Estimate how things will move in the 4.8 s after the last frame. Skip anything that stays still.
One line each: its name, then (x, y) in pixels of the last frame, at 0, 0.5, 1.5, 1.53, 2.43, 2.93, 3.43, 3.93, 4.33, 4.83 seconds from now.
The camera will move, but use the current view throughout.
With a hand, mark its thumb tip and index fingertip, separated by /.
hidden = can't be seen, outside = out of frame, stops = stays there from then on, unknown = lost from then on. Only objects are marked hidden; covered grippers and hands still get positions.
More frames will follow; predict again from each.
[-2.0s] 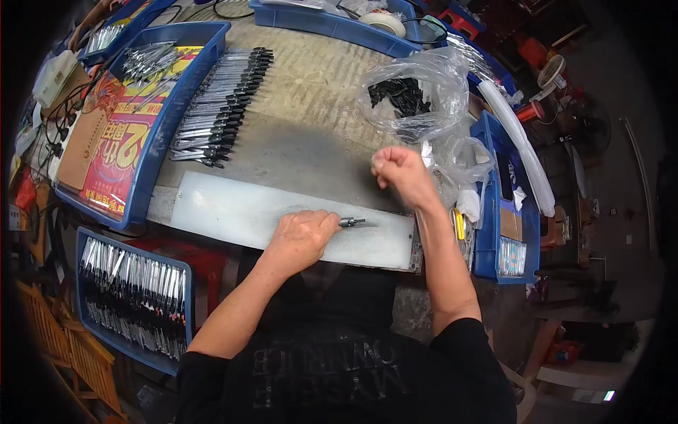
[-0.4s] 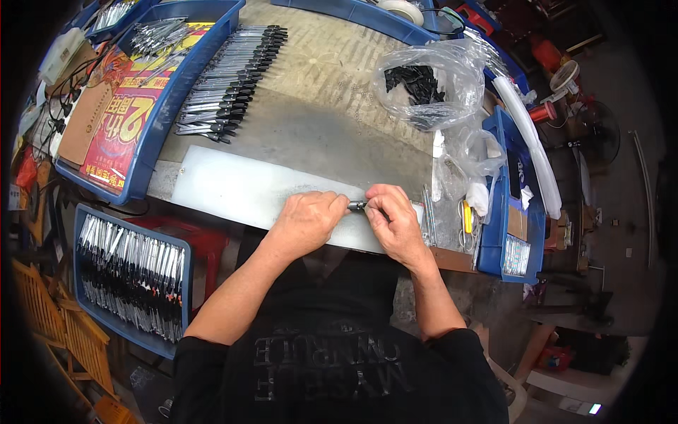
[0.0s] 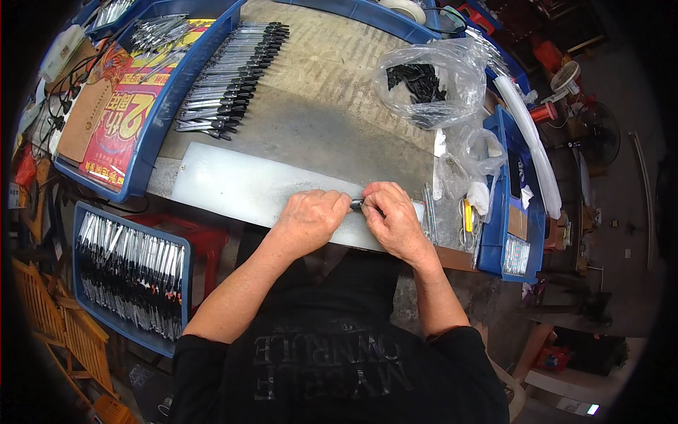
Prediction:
clear pens with black grips: (354, 204) (355, 202) (355, 211) (355, 211) (350, 218) (216, 137) (216, 135) (213, 136) (204, 131) (204, 131)
left hand: (348, 211)/(341, 203) (346, 209)/(340, 202) (348, 217)/(344, 212) (348, 217)/(344, 212) (336, 224)/(336, 217) (214, 146)/(214, 131) (214, 124)/(221, 111) (217, 125)/(219, 107) (154, 102)/(151, 96) (157, 135)/(158, 134)
right hand: (368, 207)/(370, 205) (367, 205)/(374, 199) (359, 211)/(355, 206) stops

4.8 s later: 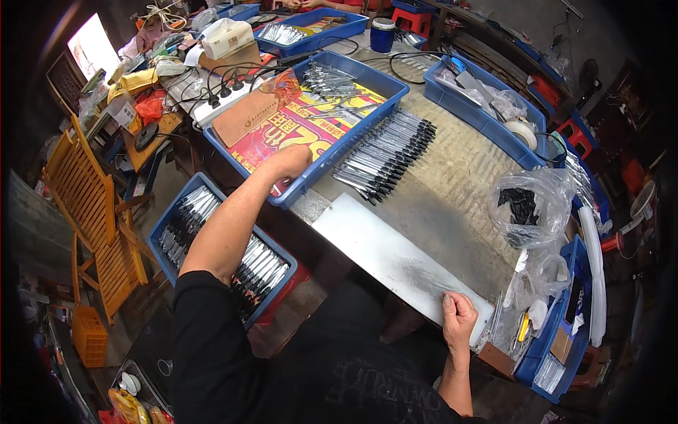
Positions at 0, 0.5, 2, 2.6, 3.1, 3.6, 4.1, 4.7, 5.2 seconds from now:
clear pen barrel: hidden hidden (421, 287) (424, 301) (431, 312) (431, 305) (432, 307) (431, 309) (427, 312)
clear pen barrel: hidden hidden (497, 303) (494, 305) (455, 314) (431, 310) stops
left hand: (305, 166)/(305, 166) (299, 152)/(298, 148) (426, 281)/(425, 282) (429, 292)/(428, 292) (438, 302)/(439, 304) (436, 299)/(439, 301) (436, 304)/(440, 303) (436, 306)/(440, 307) (431, 309)/(431, 310)
right hand: (446, 295)/(446, 293) (448, 295)/(447, 293) (496, 311)/(499, 309) (495, 318)/(496, 321) (459, 319)/(456, 319) (430, 318)/(436, 316) (433, 315)/(434, 312) (432, 314)/(435, 312) (440, 318)/(446, 314)

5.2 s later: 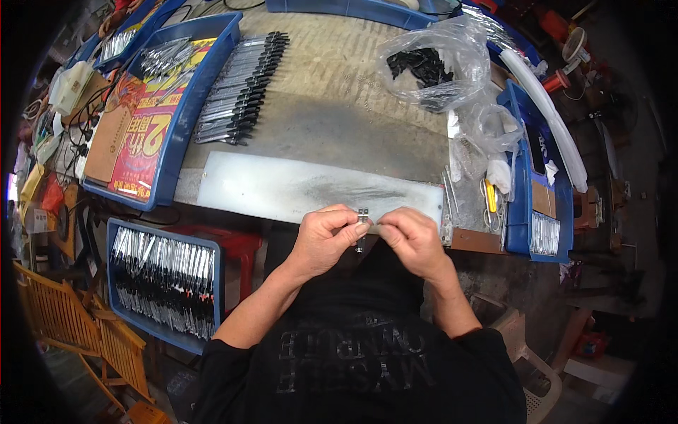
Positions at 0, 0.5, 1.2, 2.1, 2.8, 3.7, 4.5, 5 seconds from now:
clear pen barrel: (361, 230) (372, 235) (372, 211) (359, 189) (357, 188) (366, 218) (366, 238) (371, 245)
clear pen barrel: (366, 228) (375, 235) (375, 212) (362, 187) (359, 187) hidden hidden hidden
black rubber pen grips: hidden hidden hidden hidden (398, 146) (379, 218) (375, 238) (380, 245)
left hand: (364, 225)/(366, 225) (378, 243)/(376, 238) (370, 211)/(364, 213) (359, 192)/(350, 191) (355, 192)/(351, 186) (360, 222)/(357, 214) (363, 239)/(359, 230) (366, 247)/(364, 237)
right hand: (379, 231)/(384, 223) (381, 230)/(389, 231) (383, 202)/(381, 214) (392, 75)/(401, 78) (401, 154)/(399, 140) (386, 226)/(384, 211) (381, 247)/(381, 229) (381, 254)/(386, 239)

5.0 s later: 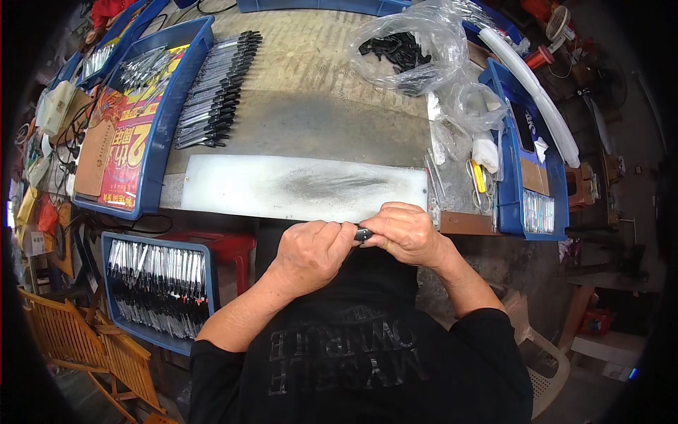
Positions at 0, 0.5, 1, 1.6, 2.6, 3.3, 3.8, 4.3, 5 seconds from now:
clear pen barrel: (354, 235) (355, 228) (357, 226) (357, 219) (341, 184) stops
black rubber pen grips: (363, 234) (365, 226) (367, 224) (367, 218) (348, 182) stops
left hand: (349, 237)/(346, 228) (351, 231)/(345, 220) (352, 228)/(349, 220) (351, 224)/(349, 213) (339, 189)/(332, 186) stops
right hand: (366, 244)/(368, 228) (369, 236)/(374, 219) (372, 233)/(375, 217) (370, 226)/(374, 211) (385, 96)/(383, 91) (387, 102)/(387, 99) (363, 173)/(370, 172) (360, 176)/(364, 175) (385, 108)/(386, 107)

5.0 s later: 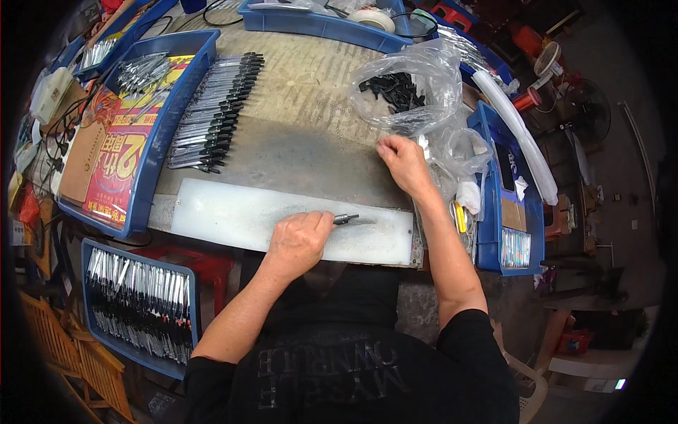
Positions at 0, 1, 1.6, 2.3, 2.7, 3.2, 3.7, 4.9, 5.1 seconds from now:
right hand: (379, 147)/(380, 145) (357, 180)/(359, 184) (346, 212)/(348, 209) (353, 215)/(355, 212) (354, 211)/(357, 209) (359, 214)/(361, 211) (358, 211)/(360, 210) (354, 223)/(356, 220) (355, 222)/(356, 220)

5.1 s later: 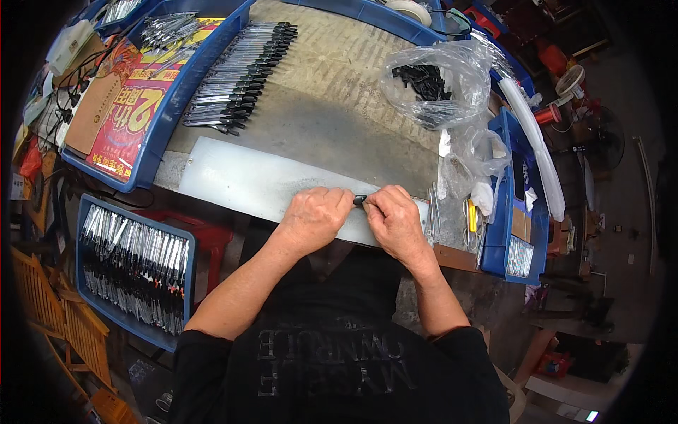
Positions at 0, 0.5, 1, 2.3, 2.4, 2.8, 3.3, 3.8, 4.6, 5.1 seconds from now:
clear pen barrel: (356, 199) (356, 200) (354, 199) (341, 200) stops
black rubber pen grips: (359, 199) (359, 200) (358, 199) (346, 201) stops
right hand: (371, 205)/(372, 203) (367, 203)/(377, 199) (368, 203)/(376, 189) (476, 137)/(474, 135) (472, 145)/(471, 145) (460, 153)/(448, 133) (452, 154)/(446, 141) (453, 150)/(451, 148) (446, 146)/(450, 144) (452, 141)/(451, 142)

